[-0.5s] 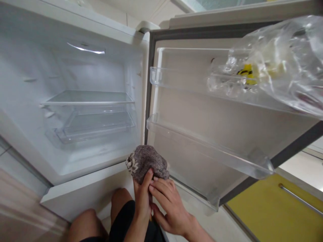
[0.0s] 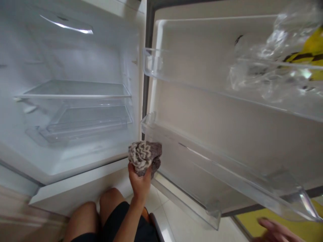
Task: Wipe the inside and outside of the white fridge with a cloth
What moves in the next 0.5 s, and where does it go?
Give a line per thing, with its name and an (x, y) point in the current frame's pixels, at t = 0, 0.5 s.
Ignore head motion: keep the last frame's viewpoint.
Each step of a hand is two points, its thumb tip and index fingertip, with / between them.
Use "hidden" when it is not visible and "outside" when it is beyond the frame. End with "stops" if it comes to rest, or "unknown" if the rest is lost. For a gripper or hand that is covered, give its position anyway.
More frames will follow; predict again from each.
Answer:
brown and cream patterned cloth: (144, 157) (159, 143)
left hand: (148, 162)/(138, 158) (158, 154)/(147, 139)

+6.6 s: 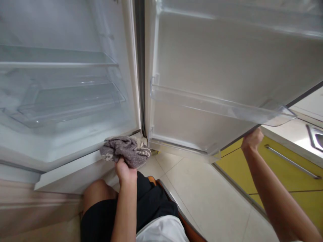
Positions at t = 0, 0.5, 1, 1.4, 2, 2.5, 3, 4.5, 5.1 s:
brown and cream patterned cloth: (126, 151) (124, 155) (140, 156) (172, 143) (194, 138) (244, 160) (224, 162) (154, 135) (185, 126)
white fridge door with clear shelves: (215, 74) (226, 71) stops
left hand: (123, 150)/(121, 145) (131, 156)/(121, 155) (148, 161)/(140, 157) (183, 175)/(169, 152) (199, 171)/(198, 150) (181, 156)/(183, 147) (181, 159)/(184, 147) (173, 170)/(181, 153) (172, 171)/(180, 153)
right hand: (256, 128)/(251, 131) (220, 156)/(224, 153) (158, 180)/(151, 156) (166, 163)/(168, 150) (193, 145)/(195, 142) (248, 163)/(248, 160) (225, 163)/(221, 158) (158, 135)/(153, 133) (196, 124)/(188, 118)

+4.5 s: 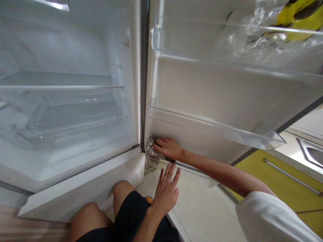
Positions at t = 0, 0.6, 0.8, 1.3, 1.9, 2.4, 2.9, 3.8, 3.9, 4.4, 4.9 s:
brown and cream patterned cloth: (153, 149) (183, 140) (208, 146) (179, 153) (154, 154) (166, 161) (181, 157) (184, 161) (179, 166) (155, 173) (153, 176)
left hand: (173, 187)/(180, 168) (172, 188)/(180, 168) (173, 187)/(180, 168) (175, 187)/(180, 166) (175, 190)/(180, 170) (174, 192)/(180, 175) (173, 192)/(179, 176) (146, 182)/(138, 164) (141, 187)/(137, 168) (146, 187)/(135, 178) (154, 195)/(147, 176)
right hand: (157, 149)/(152, 147) (193, 138)/(185, 133) (219, 146)/(213, 138) (184, 153)/(182, 150) (154, 152)/(152, 152) (164, 155)/(159, 160) (188, 153)/(179, 150) (197, 155)/(200, 153) (193, 157)/(194, 152) (160, 180)/(156, 164) (166, 207)/(158, 182)

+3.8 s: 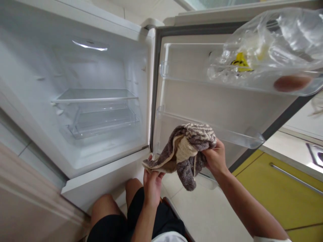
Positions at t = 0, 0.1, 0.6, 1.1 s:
brown and cream patterned cloth: (186, 151) (182, 154) (164, 159) (163, 159)
left hand: (157, 167)/(150, 156) (154, 168)/(150, 158) (158, 167)/(150, 163) (164, 172)/(158, 161)
right hand: (194, 145)/(197, 143) (192, 147)/(193, 144) (168, 163)/(165, 153) (173, 180)/(167, 159)

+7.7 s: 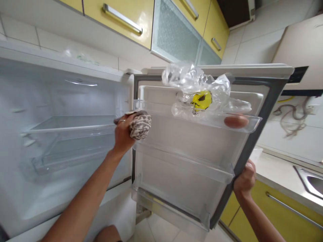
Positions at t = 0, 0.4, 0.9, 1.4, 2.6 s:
brown and cream patterned cloth: (138, 126) (162, 134) (165, 142) (220, 156) (153, 125)
white fridge door with clear shelves: (192, 143) (193, 143) (195, 143) (196, 136) (190, 140)
left hand: (140, 127)/(141, 118) (158, 138)/(161, 133) (161, 147)/(165, 143) (212, 164)/(216, 159) (155, 127)/(156, 128)
right hand: (248, 163)/(240, 159) (247, 163)/(239, 158) (248, 162)/(240, 159) (247, 162)/(240, 162) (238, 152)/(231, 152)

